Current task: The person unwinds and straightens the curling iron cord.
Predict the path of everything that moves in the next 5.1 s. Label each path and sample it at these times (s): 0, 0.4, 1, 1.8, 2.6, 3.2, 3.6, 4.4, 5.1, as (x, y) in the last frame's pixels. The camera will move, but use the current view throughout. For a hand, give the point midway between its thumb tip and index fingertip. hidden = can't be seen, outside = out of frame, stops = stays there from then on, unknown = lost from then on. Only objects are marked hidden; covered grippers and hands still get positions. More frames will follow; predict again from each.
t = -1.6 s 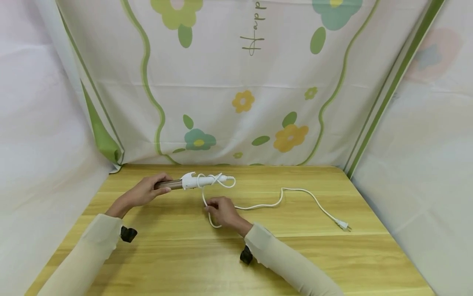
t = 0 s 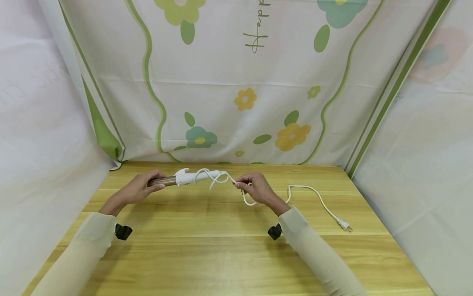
white curling iron with metal barrel: (183, 178) (182, 175) (185, 178) (187, 186) (185, 178) (185, 185) (187, 193) (176, 204) (153, 207)
white power cord with plug: (240, 188) (240, 200) (246, 199) (251, 175) (249, 203) (254, 186) (254, 178) (270, 165) (282, 161)
left hand: (163, 184) (162, 182) (166, 184) (167, 190) (165, 184) (165, 190) (166, 196) (155, 206) (131, 214)
right hand: (234, 186) (234, 202) (240, 199) (246, 172) (243, 205) (249, 186) (250, 176) (267, 162) (280, 158)

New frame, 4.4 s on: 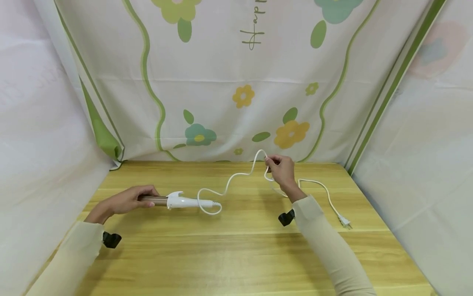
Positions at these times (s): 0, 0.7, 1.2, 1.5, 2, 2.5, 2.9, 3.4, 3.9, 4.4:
white curling iron with metal barrel: (175, 201) (153, 205) (139, 202) (131, 204) (127, 205) (124, 204) (124, 204) stops
white power cord with plug: (268, 162) (281, 158) (282, 158) (277, 160) (251, 168) (233, 182) (231, 186) (231, 192) (245, 189) (248, 189)
left hand: (154, 204) (130, 212) (118, 217) (112, 219) (108, 221) (104, 221) (103, 221) (104, 221) (105, 225) (106, 228)
right hand: (265, 159) (278, 155) (280, 156) (275, 156) (247, 165) (229, 181) (228, 179) (243, 181) (268, 177) (272, 177)

